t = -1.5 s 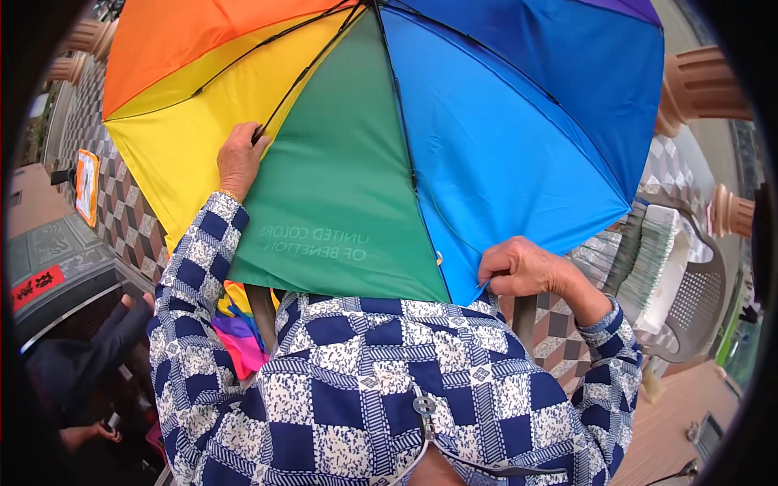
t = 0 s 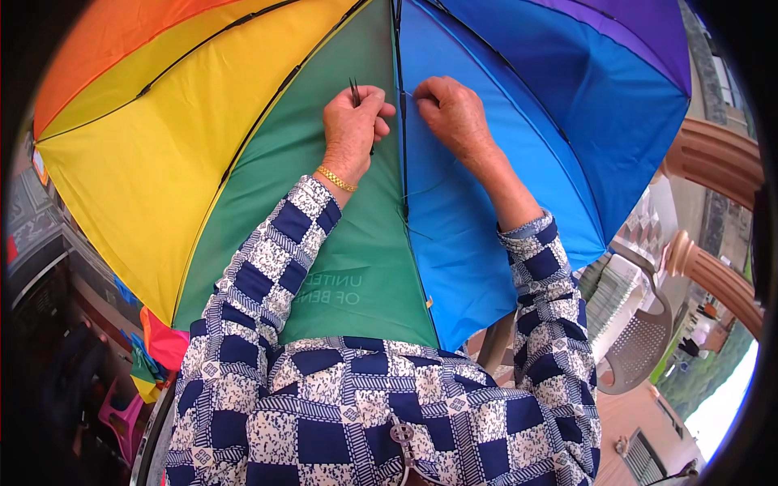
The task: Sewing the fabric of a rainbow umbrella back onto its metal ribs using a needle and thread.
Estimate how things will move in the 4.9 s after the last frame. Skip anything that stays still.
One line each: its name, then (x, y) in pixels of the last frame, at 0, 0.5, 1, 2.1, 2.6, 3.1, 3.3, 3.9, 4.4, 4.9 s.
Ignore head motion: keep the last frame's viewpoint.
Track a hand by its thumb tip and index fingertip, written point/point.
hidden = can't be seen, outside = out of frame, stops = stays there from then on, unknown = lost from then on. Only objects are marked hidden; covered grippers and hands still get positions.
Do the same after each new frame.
black thread snips: (356, 96) (360, 89) (345, 95) (350, 94) (351, 93) (350, 93) (354, 93) (342, 93) (339, 96) (348, 94)
sewing needle with thread: (407, 94) (397, 91) (385, 88) (625, 110) (411, 86) (405, 89) (391, 87) (381, 88) (378, 85) (384, 87)
left hand: (381, 91)/(381, 96) (383, 87)/(380, 94) (370, 83)/(369, 91) (376, 86)/(375, 93) (376, 87)/(376, 92) (374, 88)/(374, 93) (377, 86)/(377, 91) (364, 85)/(363, 88) (361, 84)/(359, 87) (371, 86)/(370, 91)
right hand: (425, 99)/(420, 96) (407, 88)/(403, 83) (428, 93)/(425, 88) (621, 111)/(614, 111) (426, 96)/(426, 93) (419, 97)/(418, 94) (409, 87)/(406, 85) (422, 104)/(419, 99) (416, 96)/(415, 94) (419, 111)/(418, 110)

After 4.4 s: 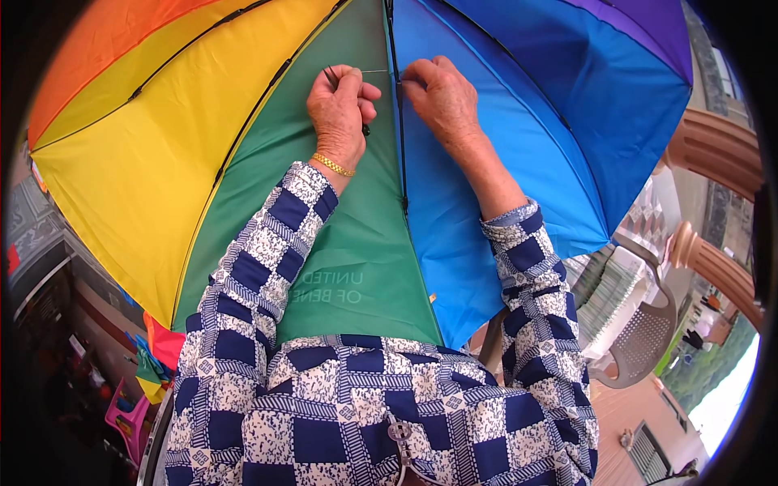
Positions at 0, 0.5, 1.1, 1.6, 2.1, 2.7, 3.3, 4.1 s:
rainbow umbrella: (383, 152) (381, 152) (382, 153) (379, 141) (384, 139) (386, 144) (391, 144) (367, 147)
black thread snips: (334, 83) (344, 81) (360, 79) (354, 77) (382, 76) (400, 40) (393, 15) (378, 74)
sewing needle with thread: (374, 72) (381, 74) (400, 76) (391, 75) (603, 59) (494, 79) (410, 79) (572, 74)
left hand: (358, 71)/(355, 73) (368, 72)/(367, 78) (384, 73)/(382, 81) (381, 72)/(380, 75) (407, 77)/(384, 52) (417, 52)/(407, 44) (429, 28)/(420, 29) (385, 85)/(386, 67)
right hand: (414, 82)/(414, 80) (418, 99)/(416, 97) (426, 84)/(424, 81) (420, 71)/(413, 69) (585, 59)/(580, 56) (507, 72)/(497, 67) (420, 96)/(417, 83) (578, 93)/(566, 92)

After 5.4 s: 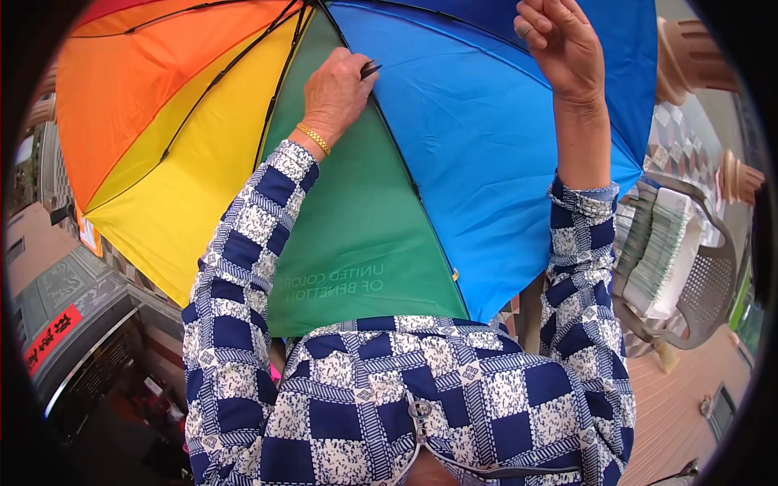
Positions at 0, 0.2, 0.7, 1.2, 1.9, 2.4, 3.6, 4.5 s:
rainbow umbrella: (367, 134) (367, 136) (376, 134) (378, 135) (373, 139) (372, 142) (362, 121) (329, 24)
black thread snips: (368, 69) (365, 69) (355, 42) (338, 70) (335, 62) (362, 61) (371, 73) (356, 54)
sewing needle with thread: hidden hidden (392, 80) (373, 60) hidden hidden (470, 41) (390, 71)
left hand: (374, 75)/(364, 69) (373, 74)/(365, 67) (376, 48)/(372, 54) (358, 47)/(357, 51) (357, 61)/(355, 70) (369, 68)/(359, 64) (376, 78)/(369, 75) (380, 49)/(374, 54)
right hand: (583, 8)/(576, 3) outside (405, 88)/(399, 82) (382, 63)/(379, 64) (472, 10)/(468, 17) (473, 26)/(468, 29) (490, 11)/(481, 14) (401, 73)/(395, 73)

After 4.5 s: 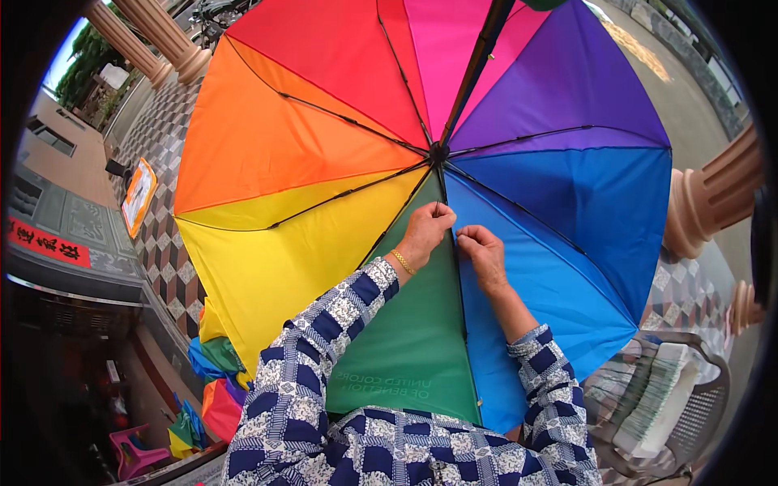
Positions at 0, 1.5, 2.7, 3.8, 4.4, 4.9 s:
rainbow umbrella: (425, 182) (442, 272) (438, 285) (430, 303) (419, 306) (426, 301)
black thread snips: (438, 214) (451, 233) (445, 242) (412, 217) (415, 280) (401, 292)
sewing needle with thread: (456, 233) (595, 201) (594, 266) hidden hidden (552, 317)
left hand: (454, 216)/(450, 219) (451, 238)/(448, 230) (438, 242)/(434, 236) (428, 211)/(420, 206) (419, 287)/(408, 287) (416, 282)/(415, 290)
right hand: (463, 237)/(459, 236) (599, 217)/(588, 210) (590, 283)/(579, 275) (594, 341)/(591, 338) (598, 324)/(597, 319) (560, 303)/(558, 293)

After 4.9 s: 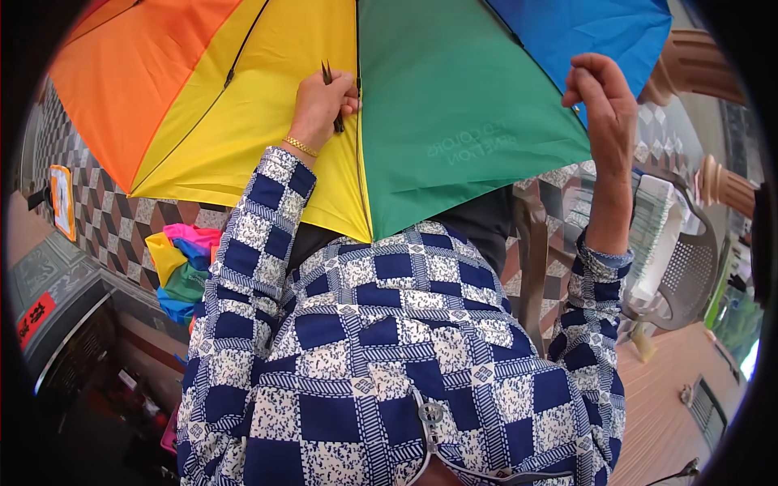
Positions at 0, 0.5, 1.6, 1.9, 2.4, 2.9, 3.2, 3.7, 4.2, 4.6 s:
rainbow umbrella: (371, 97) (365, 92) (359, 101) (359, 105) (358, 105) (360, 101) (354, 100) (362, 100) stops
black thread snips: (332, 95) (324, 94) (310, 103) (311, 103) (313, 103) (317, 96) (315, 100) (314, 89) (316, 87) (322, 87)
sewing needle with thread: (569, 91) (366, 82) (363, 82) (357, 84) (350, 81) (346, 85) (345, 90) (352, 92) (348, 90) (358, 85)
left hand: (350, 75)/(351, 87) (337, 73)/(341, 81) (319, 75)/(320, 79) (318, 75)/(320, 79) (325, 76)/(328, 80) (333, 74)/(334, 79) (323, 77)/(327, 82) (331, 75)/(333, 81) (333, 75)/(335, 81) (338, 74)/(340, 80)
right hand: (579, 71)/(571, 59) (387, 86)/(384, 84) (380, 84)/(378, 83) (379, 87)/(375, 86) (363, 77)/(361, 78) (357, 85)/(364, 85) (352, 89)/(361, 90) (358, 89)/(363, 91) (359, 91)/(366, 92) (365, 88)/(369, 91)

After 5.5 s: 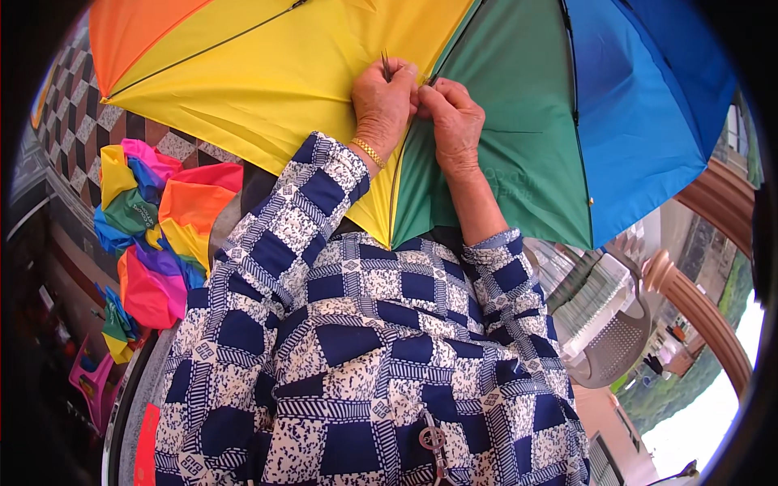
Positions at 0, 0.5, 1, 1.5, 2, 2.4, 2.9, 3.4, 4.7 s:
black thread snips: (387, 69) (394, 65) (381, 67) (381, 83) (381, 84) (381, 85) (386, 79) stops
sewing needle with thread: (419, 86) (429, 82) (610, 110) (450, 81) (432, 88) (426, 83) (422, 80) (416, 72) (416, 87)
right hand: (425, 92)/(426, 97) (440, 87)/(436, 84) (596, 110)/(589, 101) (463, 96)/(463, 92) (448, 100)/(443, 98) (441, 91)/(439, 87) (440, 98)/(447, 96) (437, 105)/(440, 105) (424, 94)/(421, 100)

